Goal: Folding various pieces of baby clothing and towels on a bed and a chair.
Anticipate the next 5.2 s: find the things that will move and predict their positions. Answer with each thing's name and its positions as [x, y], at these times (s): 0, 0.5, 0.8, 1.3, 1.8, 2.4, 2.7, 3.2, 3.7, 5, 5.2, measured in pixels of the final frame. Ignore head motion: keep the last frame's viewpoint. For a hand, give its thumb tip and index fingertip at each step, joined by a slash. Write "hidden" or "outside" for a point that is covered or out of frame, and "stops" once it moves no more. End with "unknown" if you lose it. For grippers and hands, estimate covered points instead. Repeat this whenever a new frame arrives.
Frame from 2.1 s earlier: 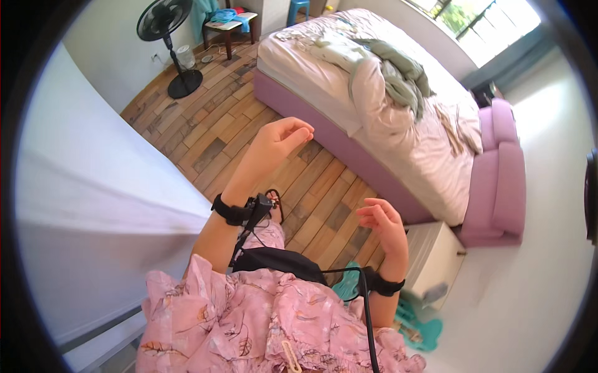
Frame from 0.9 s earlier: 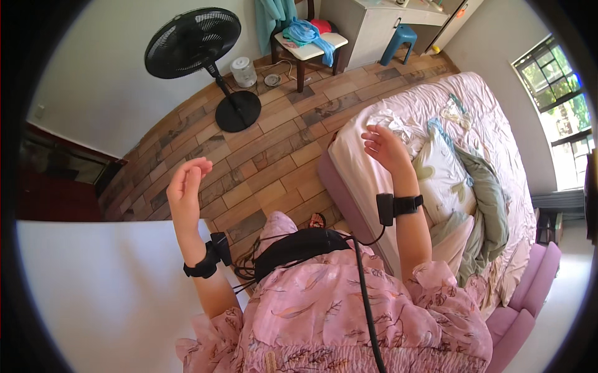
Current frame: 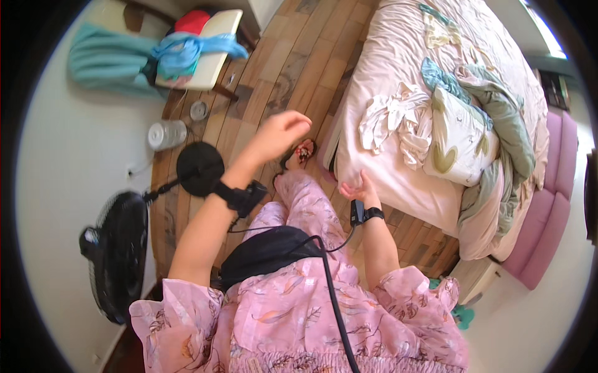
white T-shirt: [396, 121] [396, 121] [396, 121] [396, 121] [403, 109] outside hidden hidden hidden hidden outside
left hand: [307, 126]/[307, 124] [323, 131]/[317, 127] [345, 144]/[338, 149] [320, 158]/[317, 161] [298, 44]/[298, 50] outside/[377, 2] unknown
right hand: [360, 169]/[352, 185] [338, 165]/[334, 167] [347, 177]/[341, 176] [332, 190]/[327, 196] [372, 122]/[372, 123] [441, 5]/[445, 6] outside unknown

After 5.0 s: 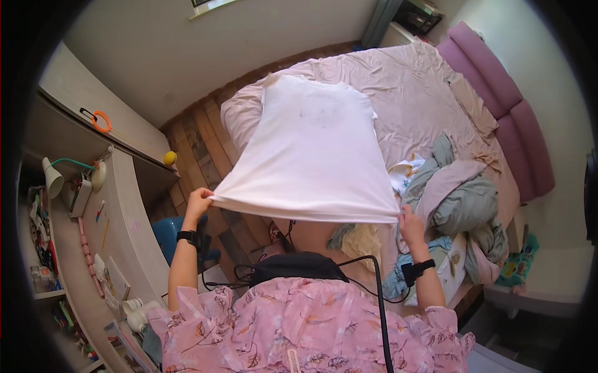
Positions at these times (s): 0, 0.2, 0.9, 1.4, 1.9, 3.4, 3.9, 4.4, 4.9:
white T-shirt: [313, 149] [310, 174] [332, 64] [310, 126] [315, 173] [327, 87] [320, 162] stops
left hand: [211, 199]/[213, 195] [213, 223]/[214, 221] [153, 35]/[156, 25] [193, 159]/[195, 150] [214, 213]/[218, 205] [161, 97]/[167, 84] [215, 203]/[218, 199] [237, 160]/[237, 159] [262, 152]/[252, 151]
right hand: [397, 218]/[401, 216] [386, 245]/[388, 242] [496, 83]/[495, 77] [418, 177]/[414, 172] [383, 240]/[387, 233] [478, 162]/[476, 150] [397, 237]/[394, 231] [401, 198]/[400, 196] [377, 183]/[386, 177]

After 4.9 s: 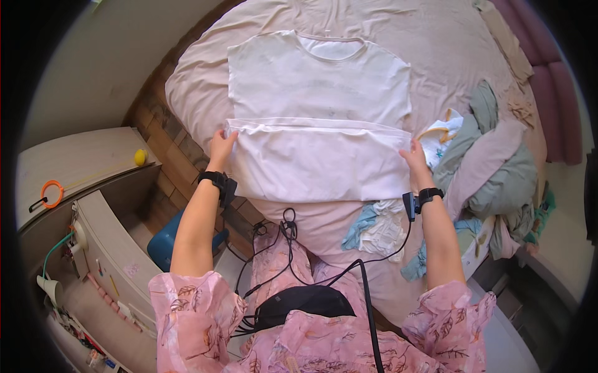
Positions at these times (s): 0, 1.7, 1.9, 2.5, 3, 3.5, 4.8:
white T-shirt: [320, 119] [313, 120] [315, 120] [314, 121] [305, 118] [308, 76] [315, 126]
left hand: [235, 133]/[223, 131] [230, 126]/[226, 121] [229, 125]/[226, 124] [238, 124]/[237, 115] [197, 112]/[195, 106] [177, 116]/[175, 113] [257, 134]/[255, 125]
right hand: [398, 151]/[410, 139] [400, 132]/[403, 127] [402, 129]/[405, 128] [398, 126]/[405, 110] [438, 132]/[439, 126] [454, 127]/[455, 123] [393, 158]/[394, 151]

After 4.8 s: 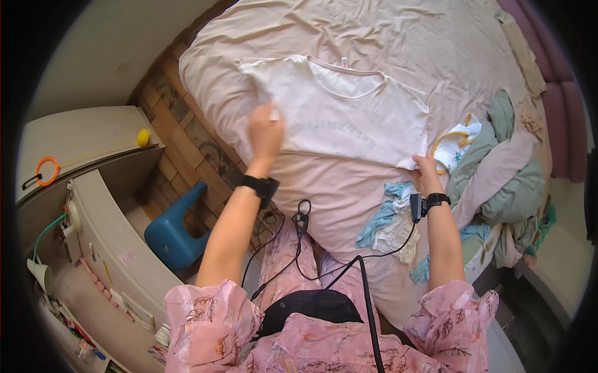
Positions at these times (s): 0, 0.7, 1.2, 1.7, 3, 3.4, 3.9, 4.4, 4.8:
white T-shirt: [341, 114] [354, 116] [333, 110] [329, 112] [332, 111] [332, 113] [330, 113] [339, 112] [333, 111]
left hand: [279, 115]/[277, 104] [320, 144]/[327, 136] [321, 147]/[325, 136] [326, 159]/[327, 146] [351, 162]/[349, 150] [353, 168]/[350, 154] [352, 170]/[350, 153] [350, 166]/[347, 159] [348, 144]/[347, 137]
right hand: [415, 156]/[415, 149] [419, 151]/[425, 143] [353, 148]/[358, 135] [342, 103]/[346, 92] [370, 85]/[371, 76] [353, 84]/[358, 82] [356, 87]/[359, 83] [382, 109]/[396, 99] [377, 130]/[381, 121]

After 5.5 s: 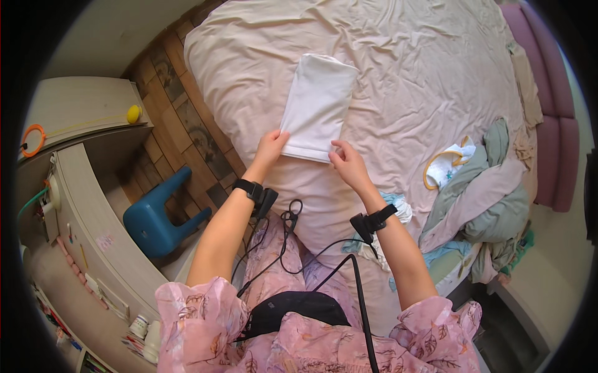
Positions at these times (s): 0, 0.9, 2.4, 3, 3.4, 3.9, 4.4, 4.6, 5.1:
white T-shirt: [318, 107] [305, 180] [245, 293] [237, 277] stops
light blue baby pants: hidden hidden [220, 325] [221, 296] [229, 310] [239, 344] [242, 349] [242, 362] outside
left hand: [291, 132]/[293, 135] [299, 200]/[295, 185] [237, 314]/[234, 309] [235, 293]/[231, 292] [237, 331]/[239, 330] [239, 367]/[239, 367] outside outside outside
right hand: [330, 155]/[333, 144] [357, 192]/[352, 188] [238, 279]/[238, 273] [253, 275]/[253, 269] [246, 280]/[246, 275] [231, 295]/[230, 290] [240, 292]/[240, 287] [237, 304]/[237, 299] outside

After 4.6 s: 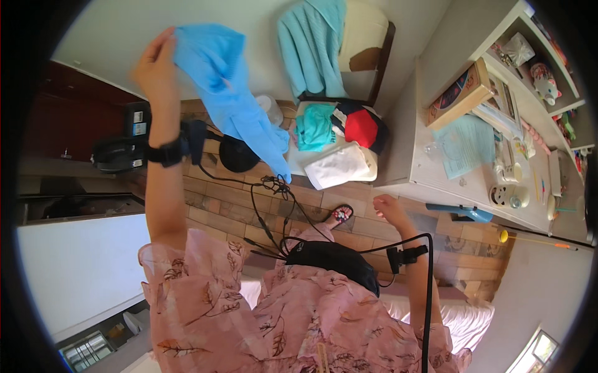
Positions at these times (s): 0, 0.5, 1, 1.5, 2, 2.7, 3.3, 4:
light blue baby pants: [229, 91] [258, 135] [406, 240] [468, 310] [471, 343] outside outside outside
left hand: [168, 40]/[166, 33] [158, 47]/[189, 15] [404, 267]/[438, 197] [476, 307]/[485, 287] [489, 329]/[493, 318] [480, 351]/[498, 320] [482, 367]/[485, 366] outside
right hand: [375, 201]/[376, 201] [341, 190]/[360, 133] [487, 273]/[484, 249] [502, 312]/[514, 304] [450, 355]/[455, 347] outside/[497, 372] outside outside

